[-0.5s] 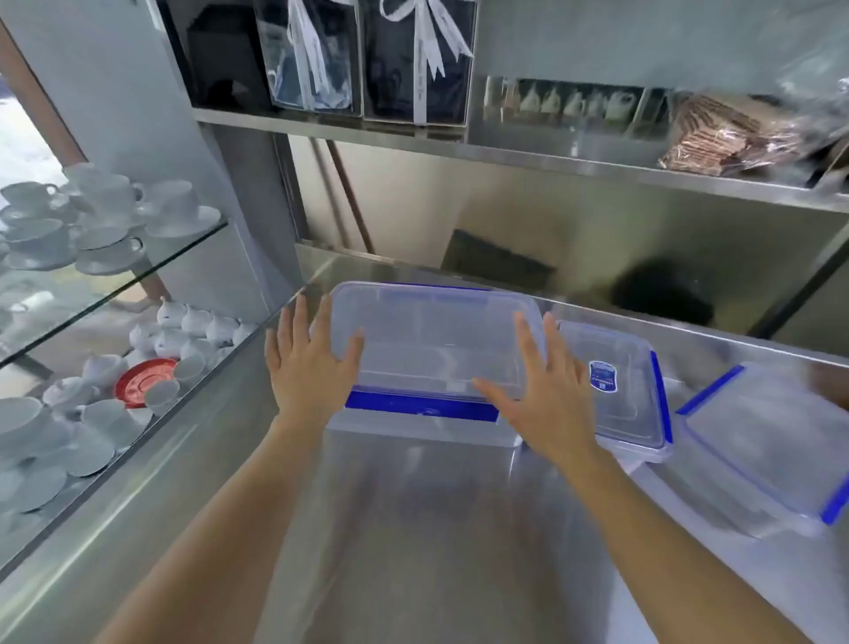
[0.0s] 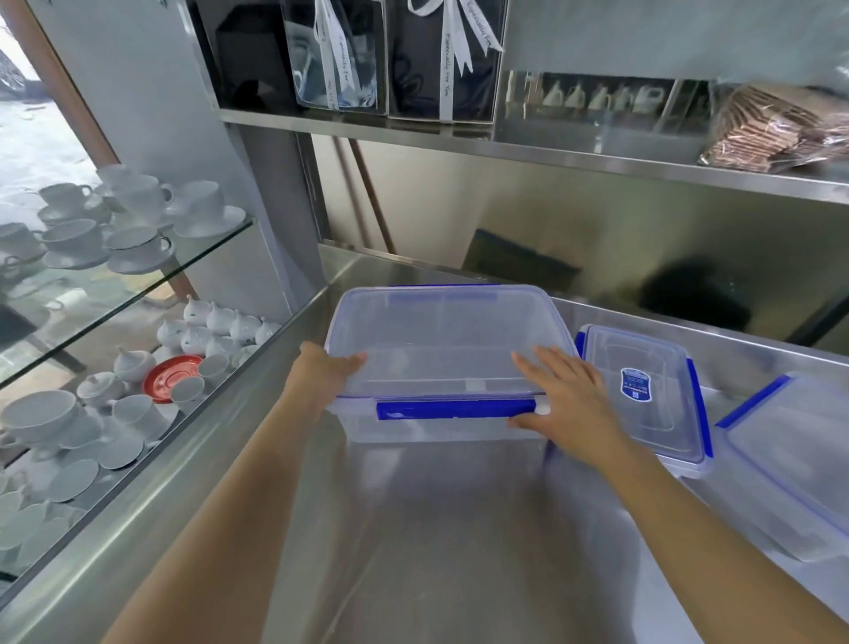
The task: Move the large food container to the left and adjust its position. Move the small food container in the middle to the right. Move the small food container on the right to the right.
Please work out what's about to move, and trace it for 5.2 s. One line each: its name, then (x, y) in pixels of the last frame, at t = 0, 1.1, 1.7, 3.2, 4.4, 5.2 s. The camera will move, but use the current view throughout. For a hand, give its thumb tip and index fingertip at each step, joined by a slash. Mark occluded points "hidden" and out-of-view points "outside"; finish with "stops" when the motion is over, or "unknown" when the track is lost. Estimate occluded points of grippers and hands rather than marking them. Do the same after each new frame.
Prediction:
large clear food container with blue clips: (447, 356) (421, 373) (427, 371) (392, 358) stops
small plain clear food container with blue clips: (800, 458) (800, 458) (800, 458) (841, 465) outside outside
left hand: (364, 357)/(330, 359) (370, 372)/(360, 330) (412, 320)/(393, 299) (780, 437)/(756, 407) outside/(822, 448) outside
right hand: (507, 408)/(517, 345) (471, 377)/(498, 352) (566, 359)/(568, 353) outside outside outside

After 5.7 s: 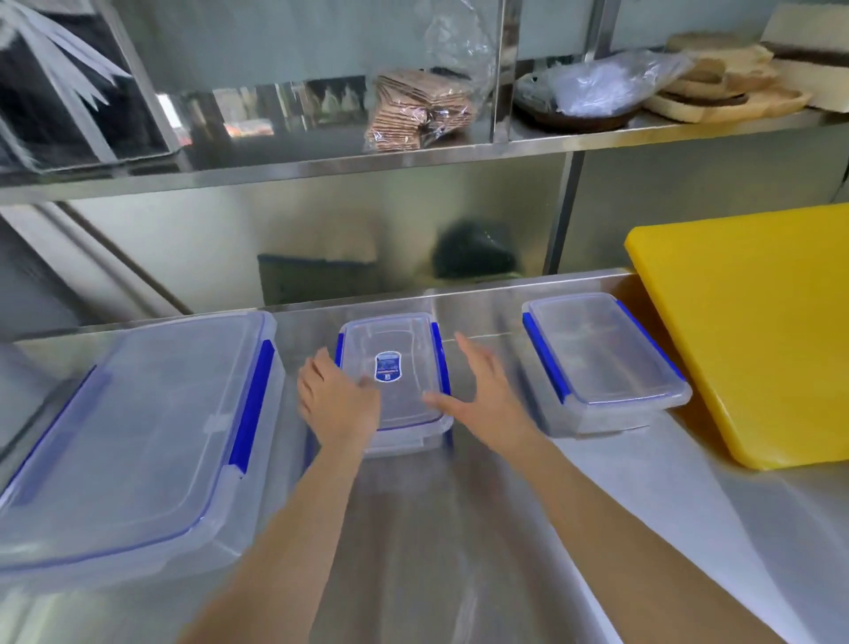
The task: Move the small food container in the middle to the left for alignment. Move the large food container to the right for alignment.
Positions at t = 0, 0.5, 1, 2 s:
large clear food container with blue clips: (143, 438) (143, 438) (184, 434) (203, 431)
left hand: (366, 370)/(320, 346) (383, 393)/(352, 377) (117, 391)/(68, 384) (99, 432)/(20, 417)
right hand: (422, 393)/(452, 334) (409, 415)/(432, 358) (268, 420)/(300, 384) (188, 461)/(236, 421)

